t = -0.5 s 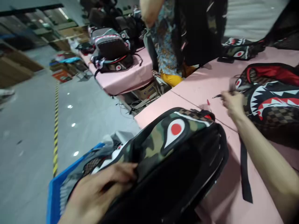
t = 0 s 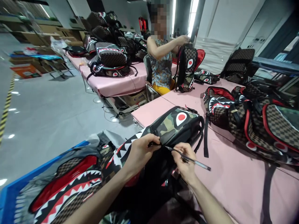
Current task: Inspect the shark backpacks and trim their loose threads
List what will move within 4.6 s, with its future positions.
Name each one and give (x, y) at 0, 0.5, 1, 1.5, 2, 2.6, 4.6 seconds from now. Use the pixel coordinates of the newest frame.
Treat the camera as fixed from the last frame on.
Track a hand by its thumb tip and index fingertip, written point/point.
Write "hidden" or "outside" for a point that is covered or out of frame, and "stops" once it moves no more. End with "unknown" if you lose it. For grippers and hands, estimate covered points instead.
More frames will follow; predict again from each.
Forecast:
camouflage shark backpack: (156, 146) (151, 155) (151, 155) (151, 154) (151, 154) (152, 153) hidden
black pen: (189, 159) (174, 179) (170, 182) (170, 184) (170, 182) (170, 180) (204, 120)
right hand: (173, 152)/(175, 150) (168, 154)/(168, 156) (168, 155)/(167, 157) (167, 155)/(166, 158) (167, 155)/(167, 158) (167, 155)/(167, 158) (200, 123)/(201, 128)

